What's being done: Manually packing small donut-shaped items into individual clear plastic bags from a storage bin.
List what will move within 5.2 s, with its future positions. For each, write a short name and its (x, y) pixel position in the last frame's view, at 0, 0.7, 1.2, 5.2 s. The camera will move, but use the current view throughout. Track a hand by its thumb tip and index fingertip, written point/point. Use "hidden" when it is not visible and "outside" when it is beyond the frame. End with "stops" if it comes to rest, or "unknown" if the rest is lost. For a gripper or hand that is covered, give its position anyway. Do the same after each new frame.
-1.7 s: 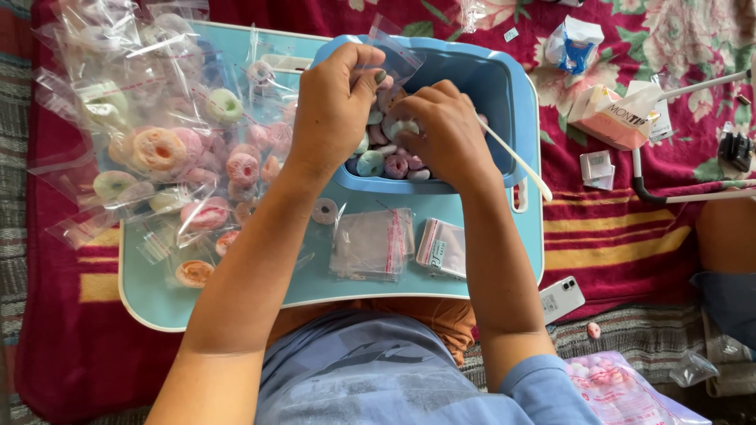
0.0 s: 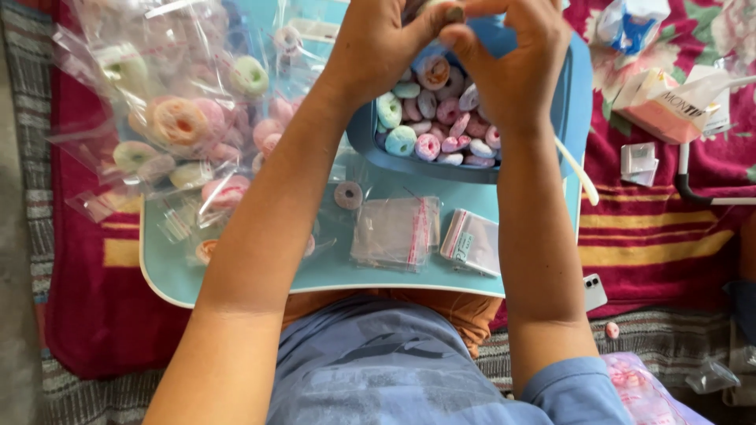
clear plastic bag for pastel donuts: (432, 12) (459, 23) (465, 24) (294, 137)
pale green mini donut: (430, 7) (435, 38) (443, 43) (307, 138)
left hand: (457, 8)/outside (475, 50)/outside (467, 43)/outside (602, 268)/(596, 272)
right hand: (441, 34)/(461, 12) (471, 6)/(484, 9) (474, 9)/(475, 10) unknown

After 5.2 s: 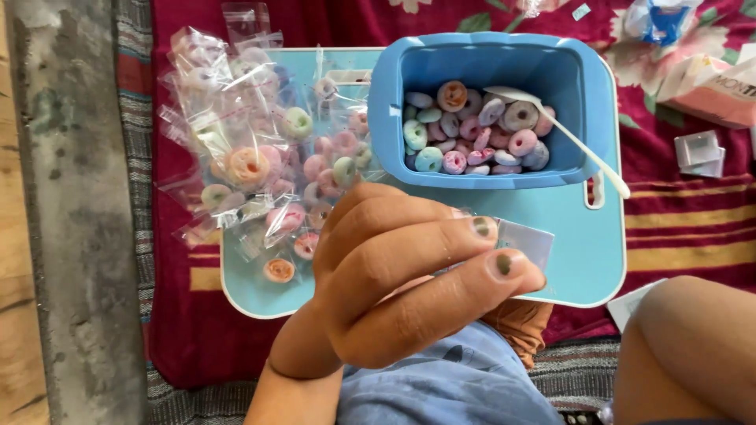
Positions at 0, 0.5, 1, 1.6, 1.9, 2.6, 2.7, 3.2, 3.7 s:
peach donut in a clear bag: (246, 165) (246, 165) (246, 165) (246, 165) (208, 177) (133, 201) (99, 205) (335, 153) (487, 120)
left hand: (534, 262)/(513, 263) (593, 271)/(569, 264) (537, 241)/(518, 223) (431, 222)/(428, 164) (270, 189)/(248, 169) (189, 157)/(196, 155) (176, 158)/(190, 151) (437, 152)/(437, 152) (441, 138)/(431, 97)

